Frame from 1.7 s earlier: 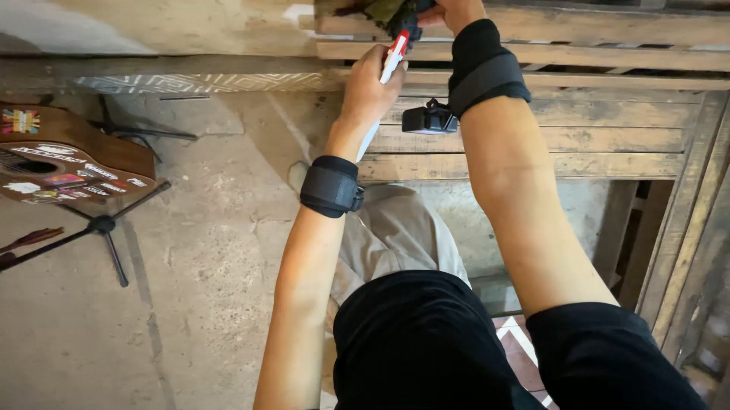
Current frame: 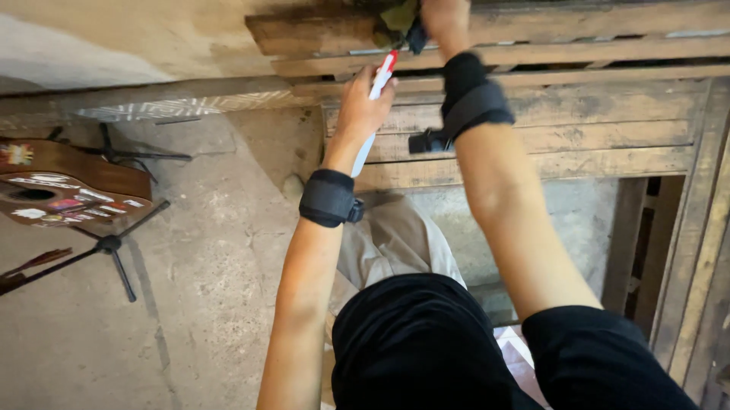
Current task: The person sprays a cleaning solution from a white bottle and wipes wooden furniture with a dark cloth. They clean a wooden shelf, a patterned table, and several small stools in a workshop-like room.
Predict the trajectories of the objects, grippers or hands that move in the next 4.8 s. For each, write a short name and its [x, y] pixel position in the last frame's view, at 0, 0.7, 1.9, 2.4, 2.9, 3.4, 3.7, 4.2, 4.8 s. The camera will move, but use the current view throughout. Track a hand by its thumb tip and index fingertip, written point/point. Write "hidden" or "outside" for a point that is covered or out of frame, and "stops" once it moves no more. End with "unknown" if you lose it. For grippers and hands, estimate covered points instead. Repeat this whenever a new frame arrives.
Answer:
white spray bottle with red nozzle: [374, 105] [263, 118] [294, 73] [408, 98] [405, 85] [420, 98] [427, 99] [398, 118] [327, 163]
dark grey and green cloth: [401, 23] [367, 36] [406, 34] [463, 28] [482, 21] [484, 26] [491, 21] [456, 17] [393, 10]
left hand: [393, 79]/[382, 74] [281, 84]/[272, 82] [321, 50]/[310, 25] [430, 66]/[416, 56] [428, 46]/[414, 43] [447, 64]/[436, 56] [454, 68]/[443, 59] [410, 82]/[397, 69] [328, 126]/[316, 117]
right hand: [418, 2]/[427, 3] [355, 55]/[388, 42] [393, 35]/[409, 20] [476, 18]/[477, 15] [495, 13]/[501, 7] [495, 22]/[505, 13] [502, 18]/[508, 15] outside outside/[395, 1]

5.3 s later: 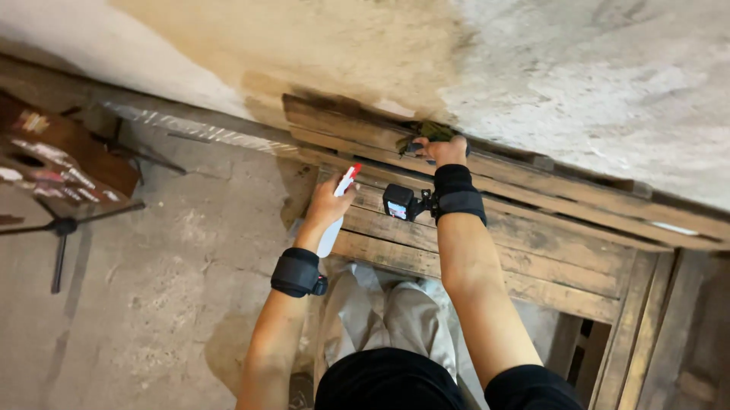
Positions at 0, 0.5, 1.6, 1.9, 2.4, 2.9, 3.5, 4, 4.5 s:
white spray bottle with red nozzle: [338, 212] [376, 206] [431, 211] [363, 213] [237, 230] [267, 233] [455, 237] [492, 235] [488, 234]
dark grey and green cloth: [431, 136] [469, 149] [519, 158] [464, 155] [330, 121] [384, 146] [621, 197] [591, 191] [530, 175]
left hand: [355, 185]/[350, 178] [397, 183]/[391, 174] [448, 189]/[447, 178] [375, 187]/[374, 176] [241, 205]/[240, 196] [273, 208]/[274, 202] [475, 215]/[474, 206] [509, 215]/[508, 207] [503, 217]/[502, 208]
right hand: [462, 135]/[433, 153] [497, 153]/[470, 167] [536, 164]/[517, 150] [472, 156]/[458, 147] [330, 118]/[313, 112] [404, 146]/[392, 133] [593, 205]/[614, 189] [568, 209]/[582, 185] [509, 195]/[524, 170]

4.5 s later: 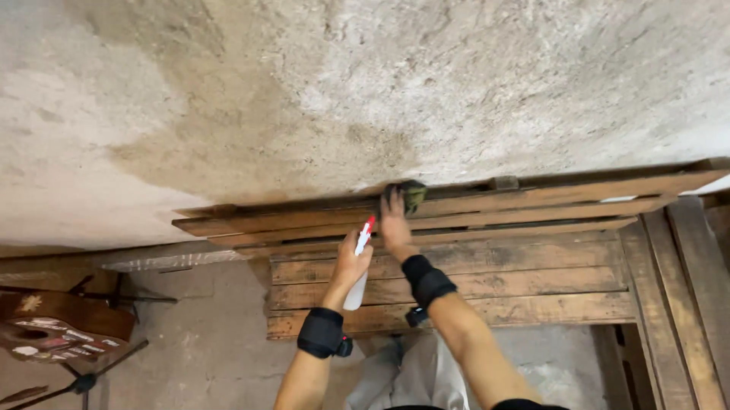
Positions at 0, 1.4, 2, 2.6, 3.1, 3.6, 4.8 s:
white spray bottle with red nozzle: [360, 264] [448, 259] [504, 253] [473, 262] [490, 251] [548, 249] [677, 231]
dark grey and green cloth: [404, 197] [524, 191] [547, 189] [518, 187] [525, 189] [643, 183] [719, 172]
left hand: [368, 245]/[366, 237] [460, 238]/[455, 224] [510, 230]/[502, 222] [484, 238]/[473, 228] [501, 232]/[496, 221] [561, 228]/[554, 218] [694, 207]/[682, 200]
right hand: [395, 221]/[395, 195] [544, 205]/[555, 185] [547, 198]/[545, 186] [515, 201]/[523, 178] [529, 203]/[524, 182] [693, 188]/[697, 168] [706, 182]/[709, 163]

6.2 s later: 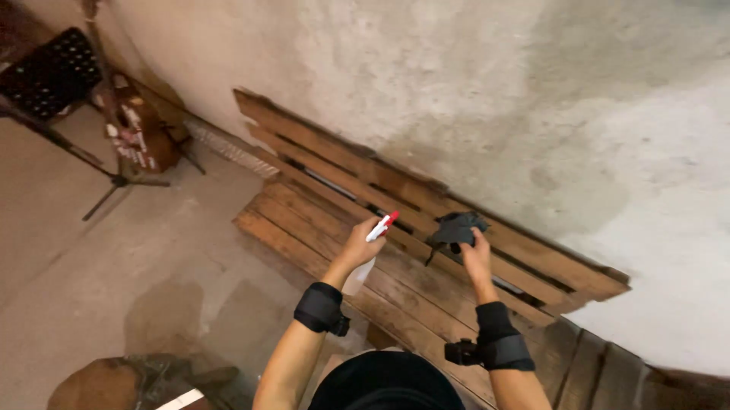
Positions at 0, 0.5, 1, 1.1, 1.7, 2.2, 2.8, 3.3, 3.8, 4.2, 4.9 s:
white spray bottle with red nozzle: [368, 251] [262, 253] [235, 203] [226, 190] [226, 168] [213, 187] [122, 269] [55, 232] outside outside outside
dark grey and green cloth: [456, 230] [384, 209] [323, 175] [312, 164] [297, 169] [266, 233] [80, 360] [27, 321] outside outside outside
left hand: [384, 235]/[385, 219] [273, 240]/[277, 226] [244, 188]/[247, 175] [235, 181]/[238, 166] [235, 168]/[246, 162] [222, 191]/[235, 189] [119, 280]/[126, 288] [50, 248]/[56, 255] outside outside outside
right hand: [462, 234]/[465, 224] [388, 217]/[388, 209] [330, 169]/[327, 162] [318, 159]/[317, 155] [300, 171]/[303, 172] [271, 233]/[270, 233] [62, 382]/[77, 381] [9, 342]/[18, 342] outside outside outside

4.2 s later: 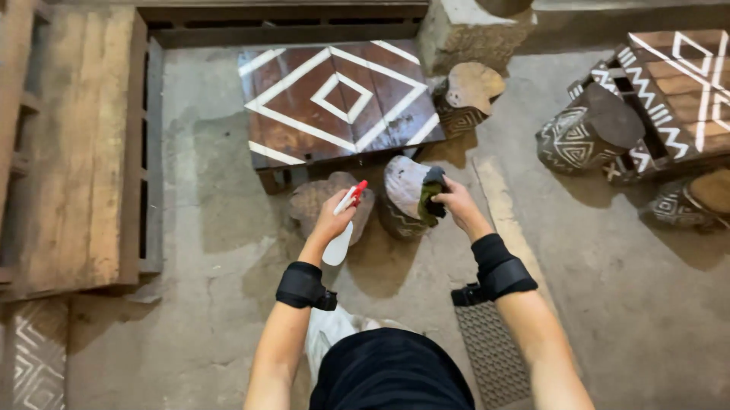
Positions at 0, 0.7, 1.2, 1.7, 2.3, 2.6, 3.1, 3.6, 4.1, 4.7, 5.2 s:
white spray bottle with red nozzle: [342, 223] [422, 160] [468, 139] [475, 127] [424, 98] [414, 90] [411, 78] [418, 85] [408, 70] [411, 85] [414, 100]
dark grey and green cloth: [431, 194] [467, 151] [503, 133] [497, 103] [435, 87] [425, 88] [406, 47] [419, 94] [398, 59] [388, 55] [397, 62]
left hand: [353, 207]/[356, 195] [434, 150]/[436, 141] [478, 127]/[475, 118] [478, 110]/[474, 103] [425, 93]/[420, 93] [415, 87]/[409, 86] [411, 75]/[407, 75] [416, 82]/[411, 82] [406, 67]/[401, 67] [410, 83]/[405, 83] [412, 98]/[407, 97]
right hand: [433, 198]/[427, 177] [471, 135]/[469, 139] [503, 114]/[500, 115] [500, 87]/[495, 80] [444, 82]/[443, 80] [429, 91]/[424, 85] [407, 62]/[400, 55] [429, 96]/[419, 96] [402, 73]/[394, 66] [393, 72]/[386, 67] [404, 78]/[395, 74]

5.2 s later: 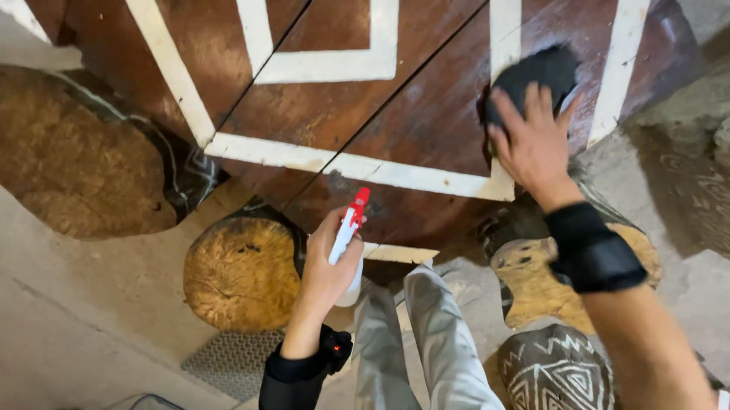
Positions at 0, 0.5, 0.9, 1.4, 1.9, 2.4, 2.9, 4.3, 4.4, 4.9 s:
white spray bottle with red nozzle: [347, 246] [301, 283] [296, 292] [353, 327] [358, 322] [437, 237] [476, 183] [372, 61] [360, 71] [250, 169]
dark grey and green cloth: [532, 87] [359, 207] [385, 161] [486, 207] [414, 234] [598, 75] [654, 51] outside outside outside
left hand: [354, 237]/[358, 216] [307, 274]/[310, 254] [303, 285]/[305, 264] [359, 319]/[358, 298] [367, 317]/[368, 294] [450, 239]/[456, 208] [489, 180]/[493, 149] [377, 56]/[370, 22] [364, 68]/[357, 38] [255, 168]/[245, 141]
right hand: [483, 137]/[484, 103] [373, 246]/[351, 230] [367, 220]/[364, 191] [482, 247]/[471, 223] [409, 268]/[399, 246] [566, 129]/[584, 94] [580, 98]/[595, 77] outside outside outside

